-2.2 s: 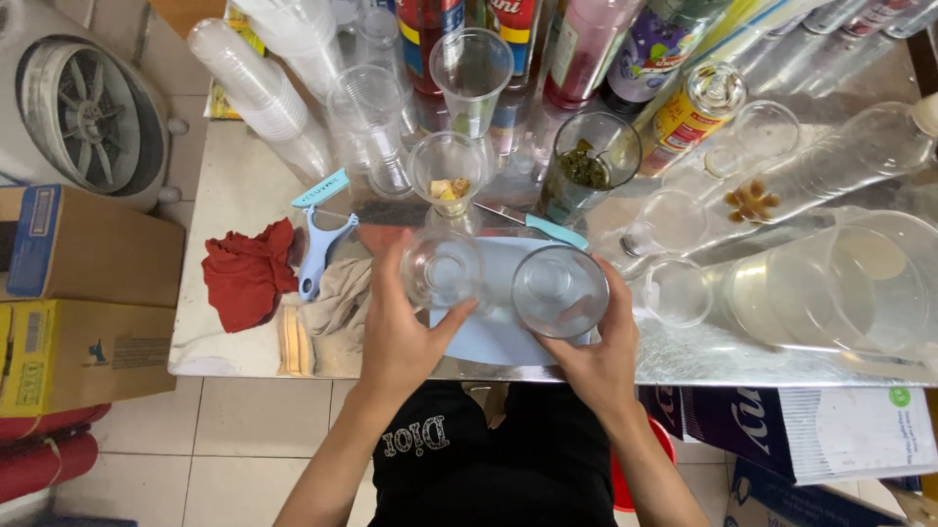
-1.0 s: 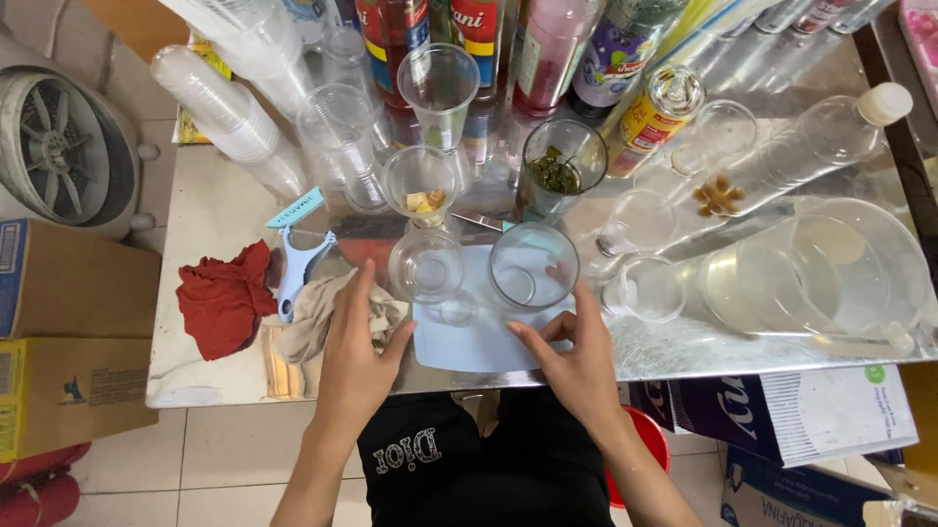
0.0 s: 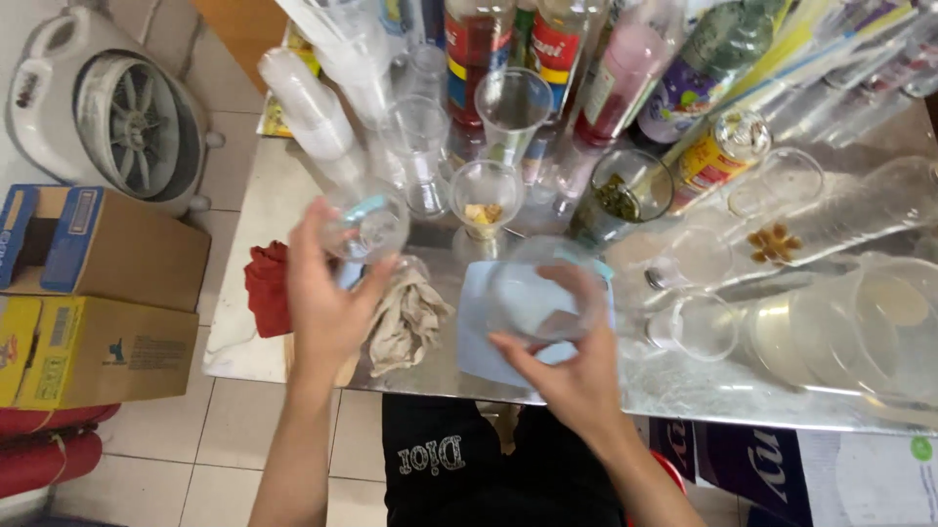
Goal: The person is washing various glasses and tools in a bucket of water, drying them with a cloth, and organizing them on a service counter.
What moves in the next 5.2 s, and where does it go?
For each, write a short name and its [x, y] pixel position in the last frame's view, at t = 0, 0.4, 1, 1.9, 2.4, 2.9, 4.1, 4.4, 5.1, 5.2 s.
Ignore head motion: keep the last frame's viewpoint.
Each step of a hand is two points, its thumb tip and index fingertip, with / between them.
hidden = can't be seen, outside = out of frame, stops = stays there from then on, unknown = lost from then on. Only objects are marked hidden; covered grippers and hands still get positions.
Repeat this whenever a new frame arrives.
clear empty plastic cup: [363, 228] [366, 200] [391, 190] stops
empty clear drinking glass: [544, 294] [385, 228] [398, 214] [404, 220] stops
beige cloth: [406, 318] [406, 318] [406, 318] [425, 304] [496, 326] [588, 323] [405, 447] [324, 407] [383, 367] [410, 366]
light blue cutting board: [520, 325] [520, 325] [520, 325] [520, 325] [548, 331] [522, 336] [422, 334] [412, 361] [456, 338] [456, 338]
small knife with teal handle: [583, 261] [583, 261] [583, 261] [583, 261] [583, 261] [583, 261] [583, 261] [583, 261] [514, 316] [471, 357]
left hand: [396, 257]/[328, 197] [395, 252]/[296, 152] [424, 238]/[331, 154] [419, 318]/[397, 288] [505, 342]/[467, 297] [575, 332]/[583, 290] [327, 504]/[319, 467] [350, 371]/[343, 366] [332, 367]/[387, 320] [329, 358]/[406, 312]
right hand: [492, 340]/[551, 261] [389, 274]/[425, 202] [482, 334]/[484, 292] [609, 356]/[619, 345] [602, 336]/[606, 346] [577, 348]/[594, 305] [489, 343]/[495, 339] [522, 335]/[518, 330] [545, 355]/[540, 348] [503, 384]/[493, 363]

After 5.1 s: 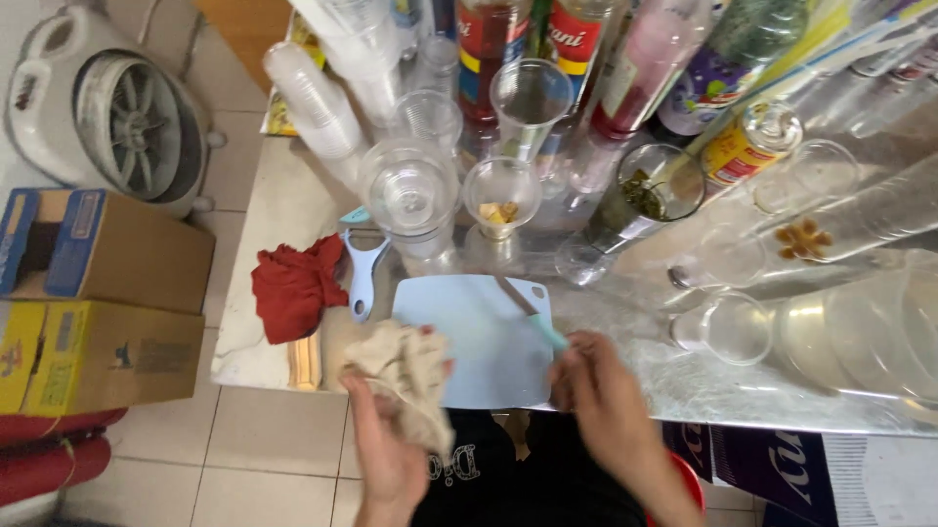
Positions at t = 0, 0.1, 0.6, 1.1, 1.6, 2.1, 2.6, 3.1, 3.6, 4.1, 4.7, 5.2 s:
clear empty plastic cup: [409, 189] [409, 189] [409, 189] [409, 189] [409, 189] [409, 189] [409, 189] [409, 189] [409, 189] [377, 183] [436, 332] [519, 362]
empty clear drinking glass: [419, 221] [419, 221] [419, 221] [419, 221] [419, 221] [419, 221] [419, 221] [419, 221] [419, 221] [395, 221] [442, 340] [522, 366]
beige cloth: [405, 375] [432, 371] [266, 384] [290, 374] [380, 389] [377, 372] [368, 380] [300, 203] [303, 168] stops
light blue cutting board: [475, 341] [475, 341] [475, 341] [475, 341] [475, 341] [474, 356] [493, 368] [572, 363] [562, 361] [491, 361] [510, 349] [564, 384]
small knife with teal handle: [536, 318] [493, 362] [488, 406] [489, 333] [486, 347] [464, 371] [489, 379] [570, 375] [563, 371] [497, 374] [514, 375] [578, 427]
left hand: [350, 374]/[404, 324] [345, 365]/[423, 314] [194, 381]/[217, 378] [201, 368]/[268, 357] [371, 357]/[398, 388] [367, 352]/[370, 401] [350, 355]/[338, 416] [315, 222]/[290, 210] [389, 260]/[344, 162] [428, 258]/[373, 183] [479, 400]/[414, 281] [450, 444]/[414, 296]
right hand: [568, 358]/[562, 350] [526, 389]/[514, 367] [528, 455]/[516, 419] [521, 363]/[528, 341] [558, 357]/[547, 347] [509, 403]/[530, 361] [513, 428]/[550, 358] [595, 423]/[638, 355] [584, 417]/[623, 356] [519, 416]/[547, 348] [527, 405]/[563, 332] [586, 453]/[631, 384]

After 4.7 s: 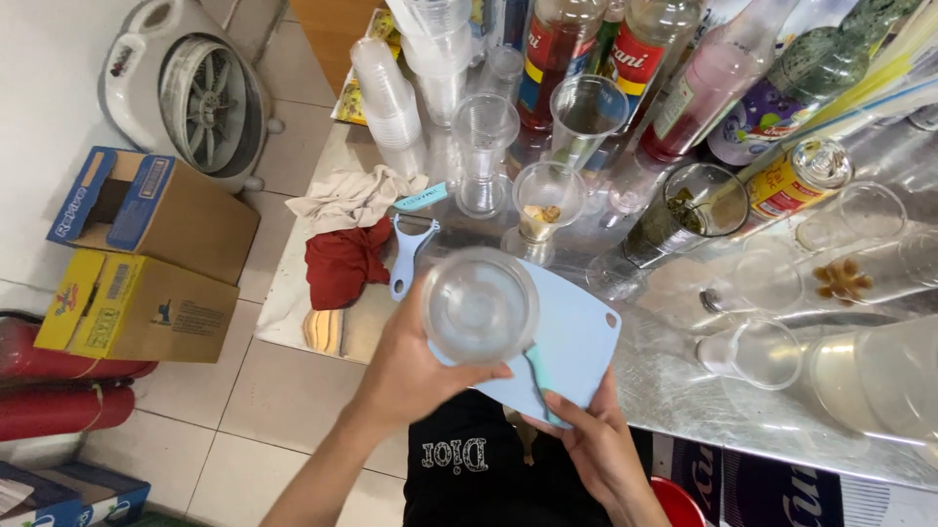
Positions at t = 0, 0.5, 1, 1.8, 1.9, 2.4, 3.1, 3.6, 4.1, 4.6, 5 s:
clear empty plastic cup: [479, 306] [543, 359] [582, 382] [567, 383] [567, 386] [510, 387] [186, 306] [233, 295] [234, 286] stops
empty clear drinking glass: [481, 318] [545, 365] [584, 387] [568, 388] [569, 391] [519, 388] [234, 305] [274, 299] [283, 298] stops
light blue cutting board: [536, 344] [583, 387] [606, 399] [595, 401] [596, 402] [565, 386] [322, 303] [337, 302] stops
small knife with teal handle: [538, 369] [593, 430] [618, 458] [611, 456] [612, 456] [583, 432] [326, 308] [348, 302] stops
red cloth: [346, 263] [346, 263] [370, 306] [388, 222] [387, 226] [475, 257] [475, 257] [475, 257] [475, 257] [548, 212] [579, 322]
plastic cup with yellow fruit pieces: [547, 202] [547, 202] [547, 202] [547, 202] [547, 202] [547, 202] [547, 202] [547, 202] [547, 202] [623, 330] [663, 370]
left hand: [511, 373]/[464, 259] [480, 409]/[460, 274] [364, 309]/[349, 290] [369, 214]/[368, 189] [380, 228]/[383, 205] [417, 341]/[426, 262] [292, 340]/[246, 302] [311, 335]/[269, 286] [350, 351]/[305, 327] [553, 242]/[558, 201] [555, 354]/[591, 312]
right hand: [549, 396]/[590, 336] [600, 454]/[650, 397] [622, 479]/[683, 414] [616, 477]/[667, 415] [616, 476]/[668, 414] [586, 456]/[631, 393] [337, 335]/[398, 272] [398, 318]/[413, 280] [503, 227]/[594, 183] [592, 350]/[673, 306] [631, 390]/[722, 348]

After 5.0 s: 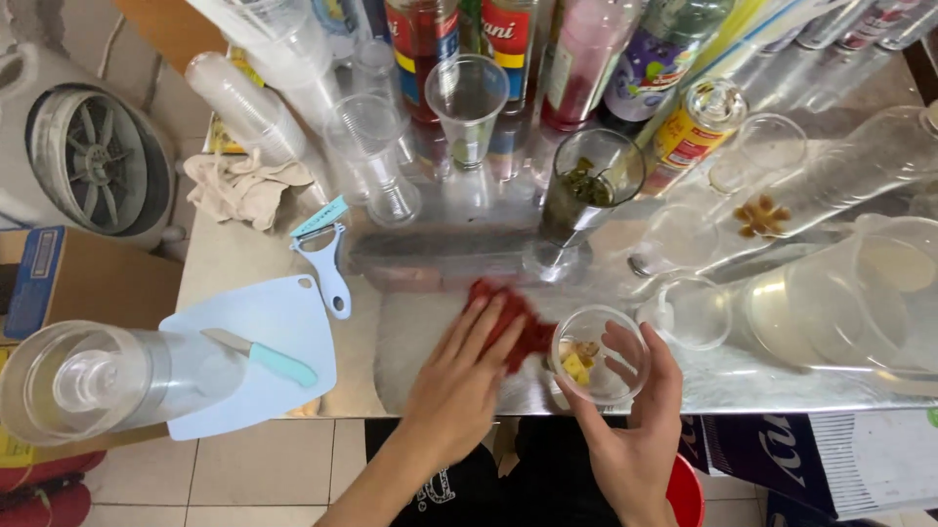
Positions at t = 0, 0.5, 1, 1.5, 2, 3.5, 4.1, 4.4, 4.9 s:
red cloth: [509, 322] [531, 286] [384, 311] [387, 318] [500, 288] [481, 362] [539, 324] [541, 324] [541, 340]
plastic cup with yellow fruit pieces: [596, 357] [616, 376] [492, 302] [415, 222] stops
plastic cup with white spoon: [686, 312] [686, 312] [686, 312] [686, 312] [686, 312] [686, 312] [723, 267] [722, 228] [712, 231]
left hand: [488, 363]/[515, 310] [519, 328]/[533, 274] [394, 353]/[381, 303] [401, 362]/[391, 312] [511, 329]/[506, 276] [469, 411]/[488, 353] [522, 367]/[544, 314] [522, 365]/[544, 315] [626, 261]/[538, 158]
right hand: [563, 390]/[643, 325] [585, 407]/[667, 349] [475, 334]/[529, 266] [394, 264]/[446, 178] [554, 230]/[576, 124] [725, 316]/[834, 257] [699, 283]/[775, 262] [702, 248]/[788, 219] [908, 416]/outside

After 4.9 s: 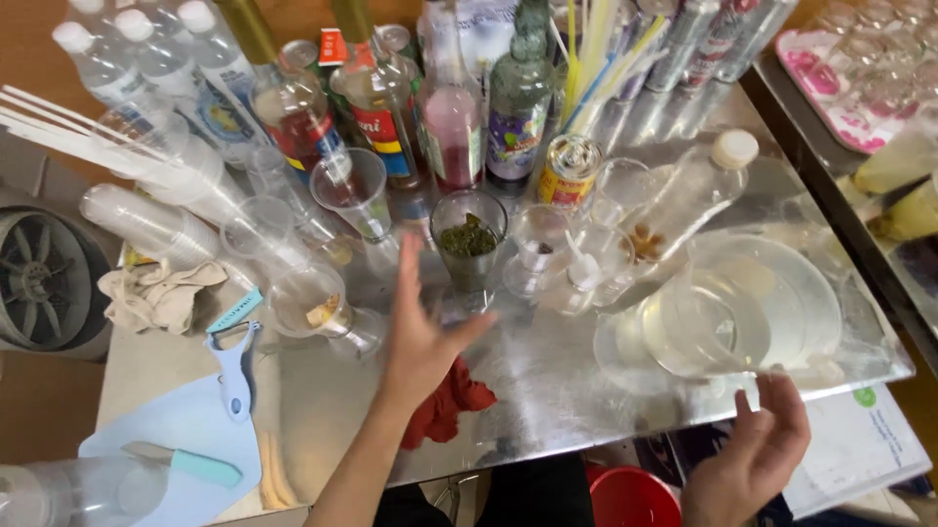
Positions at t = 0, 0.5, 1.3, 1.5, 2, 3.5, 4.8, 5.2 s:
glass with green leaves: [469, 239] [469, 237] [443, 296] [445, 309] [454, 313] [504, 335] stops
large clear plastic pitcher: [736, 309] [740, 329] [735, 326] [723, 339] [700, 351] [613, 280] [586, 280] [590, 281]
left hand: [490, 317]/[407, 234] [499, 263]/[445, 201] [474, 320]/[418, 259] [474, 337]/[424, 273] [484, 346]/[438, 281] [544, 396]/[479, 285] [530, 391]/[480, 291] [531, 392]/[482, 291]
right hand: [763, 414]/[785, 391] [851, 339]/[875, 316] [874, 369]/[849, 338] [866, 384]/[821, 325] [847, 392]/[780, 347] [740, 235]/[716, 166] [668, 203]/[660, 125] [671, 201]/[663, 124]

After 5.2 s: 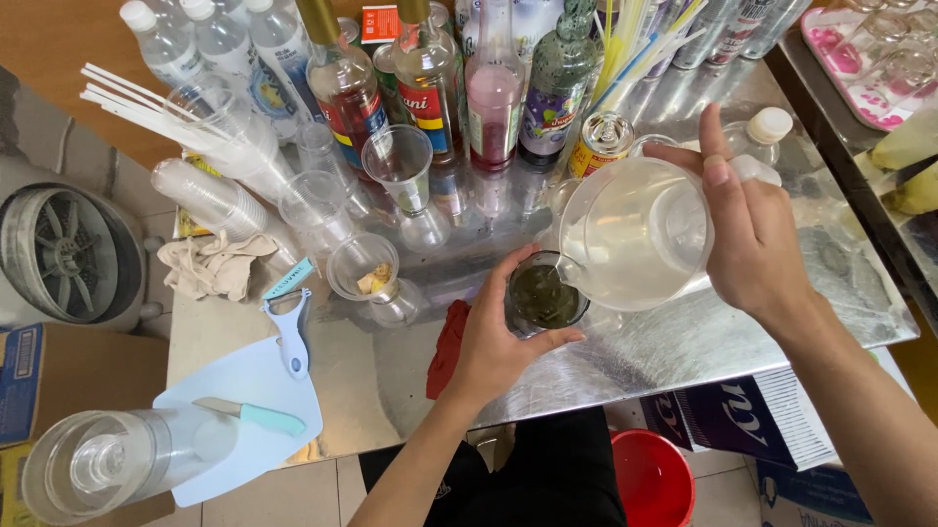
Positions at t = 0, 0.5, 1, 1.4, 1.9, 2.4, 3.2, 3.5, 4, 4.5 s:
small knife with teal handle: [248, 414] [248, 414] [248, 414] [248, 414] [248, 414] [248, 414] [248, 414] [248, 413] [333, 412] [538, 309]
large clear plastic pitcher: [638, 234] [666, 238] [760, 280] [766, 286] [785, 268] [750, 242] stops
left hand: [578, 336]/[530, 250] [560, 330]/[519, 249] [511, 274]/[516, 252] [546, 277]/[566, 245] [451, 298]/[447, 257] [366, 365]/[366, 346] [335, 401]/[326, 386] [323, 420]/[291, 414] [328, 442]/[346, 396] [511, 309]/[536, 298]
right hand: [715, 162]/[705, 96] [772, 187]/[742, 170] [879, 287]/[819, 247] [873, 309]/[829, 261] [891, 307]/[870, 266] [780, 281]/[786, 261] [715, 304]/[708, 294] [620, 339]/[634, 288] [514, 332]/[554, 278] [525, 330]/[559, 285]

